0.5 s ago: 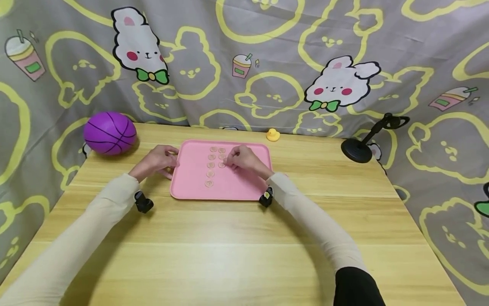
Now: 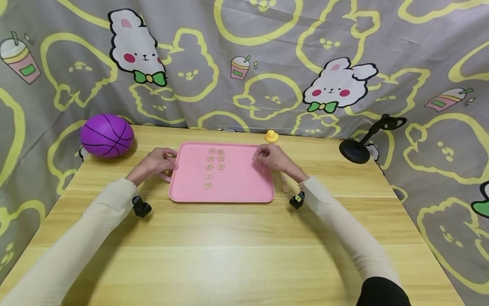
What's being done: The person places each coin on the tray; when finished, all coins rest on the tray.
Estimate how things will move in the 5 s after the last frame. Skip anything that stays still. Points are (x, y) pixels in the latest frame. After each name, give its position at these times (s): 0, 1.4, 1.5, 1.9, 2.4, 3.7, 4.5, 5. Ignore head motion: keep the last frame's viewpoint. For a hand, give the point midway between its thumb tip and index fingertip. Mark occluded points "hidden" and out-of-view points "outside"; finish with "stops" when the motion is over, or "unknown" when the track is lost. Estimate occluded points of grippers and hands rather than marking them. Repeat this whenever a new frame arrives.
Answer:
gold coin: (283, 178) (284, 178) (283, 177) (267, 170) (237, 177) (220, 176) stops
right hand: (257, 159) (285, 177) (284, 175) (268, 169) (238, 175) (235, 172) (286, 172) (286, 185)

